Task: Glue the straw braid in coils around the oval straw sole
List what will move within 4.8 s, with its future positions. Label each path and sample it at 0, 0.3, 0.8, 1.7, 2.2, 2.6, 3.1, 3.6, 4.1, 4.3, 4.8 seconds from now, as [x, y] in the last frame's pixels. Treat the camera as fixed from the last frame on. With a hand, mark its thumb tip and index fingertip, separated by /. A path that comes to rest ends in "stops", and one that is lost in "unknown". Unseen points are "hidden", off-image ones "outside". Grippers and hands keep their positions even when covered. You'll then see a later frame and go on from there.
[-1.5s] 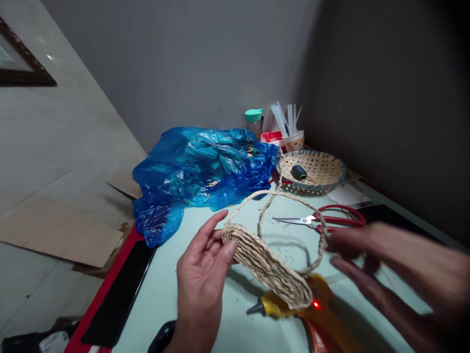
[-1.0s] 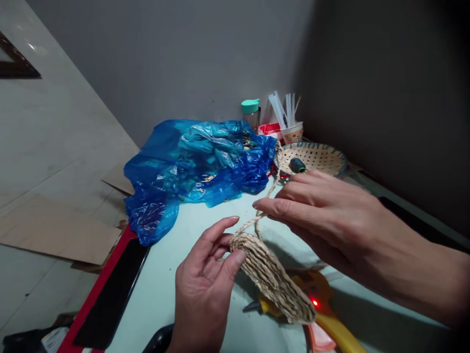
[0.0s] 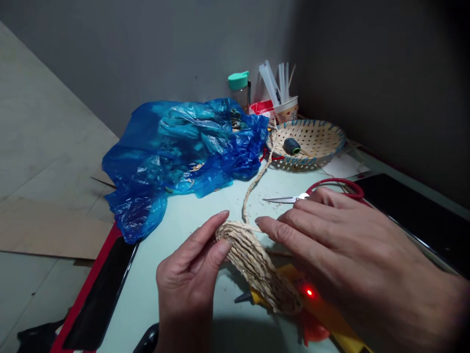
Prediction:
oval straw sole: [257, 267] [258, 265] [255, 265] [253, 261] [249, 259] [245, 254] [244, 241] [268, 225] [259, 242] [253, 246] [254, 249]
loose straw braid: [248, 198] [250, 197] [251, 198] [251, 198] [251, 198] [250, 194] [251, 189] [267, 174] [258, 188] [253, 190] [254, 192]
left hand: [229, 233]/[218, 213] [227, 232]/[216, 214] [227, 232]/[212, 214] [228, 230]/[217, 214] [229, 231]/[195, 195] [228, 230]/[192, 195] [229, 225]/[192, 191] [199, 210]/[189, 220] [213, 215]/[203, 243] [203, 210]/[199, 247] [215, 219]/[224, 224]
right hand: [293, 232]/[275, 239] [288, 236]/[262, 235] [267, 246]/[259, 229] [281, 255]/[258, 239] [273, 260]/[253, 237] [253, 268]/[250, 235] [252, 254]/[249, 217] [277, 240]/[262, 210] [270, 256]/[259, 232] [267, 261]/[254, 232] [263, 257]/[252, 230]

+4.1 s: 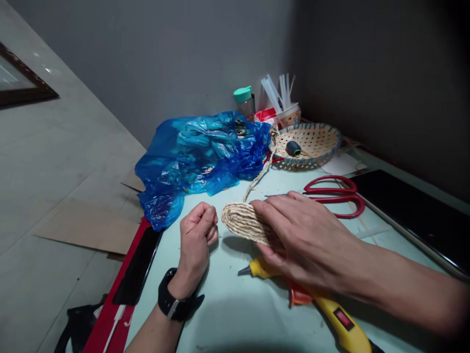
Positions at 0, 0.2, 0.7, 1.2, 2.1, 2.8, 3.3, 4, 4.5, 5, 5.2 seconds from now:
oval straw sole: [254, 225] [249, 227] [250, 229] [247, 234] [264, 212] [284, 206] [279, 216] [268, 234] [265, 222] [256, 227] [251, 230]
loose straw braid: [254, 183] [251, 185] [251, 187] [249, 188] [260, 173] [243, 205] [240, 192] [238, 186] [247, 180] [249, 182] [246, 184]
left hand: [218, 202]/[211, 225] [211, 199]/[208, 227] [219, 205]/[227, 210] [217, 207]/[215, 217] [228, 209]/[227, 214] [216, 205]/[214, 218] [221, 210]/[217, 231] [231, 215]/[237, 212] [189, 200]/[196, 202] [220, 207]/[234, 207] [224, 210]/[232, 219]
right hand: [262, 234]/[255, 217] [259, 237]/[251, 217] [257, 235]/[250, 216] [259, 237]/[250, 222] [264, 226]/[257, 217] [280, 209]/[251, 215] [283, 224]/[247, 224] [270, 247]/[271, 259] [265, 237]/[259, 228] [264, 238]/[254, 222] [261, 238]/[251, 220]

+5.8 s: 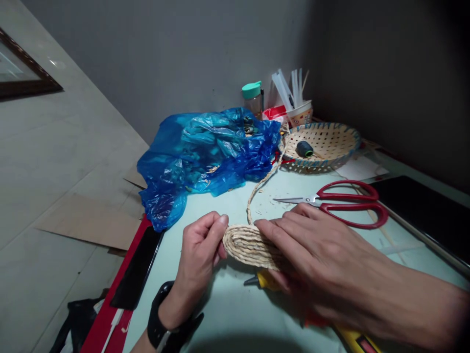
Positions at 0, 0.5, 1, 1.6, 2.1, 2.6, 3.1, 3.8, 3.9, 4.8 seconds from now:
oval straw sole: [257, 248] [271, 224] [268, 239] [259, 244] [260, 242] [257, 249] [270, 220] [274, 207] [276, 202] [282, 193]
loose straw braid: [257, 189] [266, 181] [259, 187] [255, 190] [256, 189] [255, 191] [267, 179] [280, 172] [278, 173] [255, 224]
left hand: [227, 213]/[222, 244] [233, 216]/[234, 231] [223, 211]/[222, 234] [228, 212]/[223, 219] [231, 219]/[237, 227] [232, 225]/[219, 251] [224, 209]/[218, 216] [216, 207]/[216, 222] [216, 207]/[211, 228] [219, 210]/[208, 214]
right hand: [273, 253]/[258, 234] [280, 235]/[270, 215] [276, 252]/[266, 232] [272, 251]/[263, 237] [272, 250]/[263, 236] [272, 255]/[260, 240] [276, 234]/[269, 212] [279, 224]/[277, 208] [281, 219]/[282, 207] [288, 210]/[290, 198]

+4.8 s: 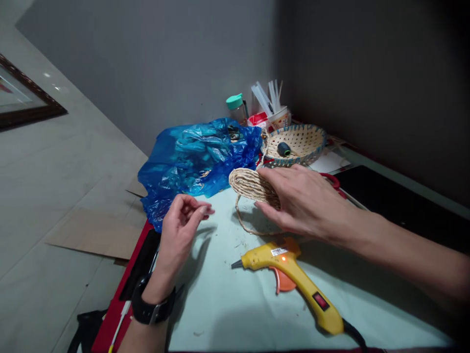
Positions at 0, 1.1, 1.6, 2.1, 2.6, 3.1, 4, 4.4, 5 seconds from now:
oval straw sole: [257, 187] [255, 186] [256, 188] [244, 211] [239, 223] [246, 223] [256, 246] [228, 228] [237, 220]
loose straw braid: [239, 216] [242, 216] [243, 215] [253, 176] [243, 180] [239, 183] [252, 213] [254, 182] [198, 168]
left hand: [206, 205]/[198, 209] [191, 260]/[207, 254] [206, 260]/[230, 262] [211, 209]/[213, 200] [238, 218]/[233, 208] [235, 221]/[231, 210] [240, 227]/[239, 221] [215, 212]/[211, 204] [228, 207]/[224, 204]
right hand: [262, 200]/[265, 191] [262, 199]/[266, 191] [262, 200]/[262, 190] [254, 223]/[245, 205] [246, 238]/[234, 201] [258, 209]/[258, 218] [258, 203]/[255, 212] [262, 181]/[254, 183] [189, 135]/[189, 124]

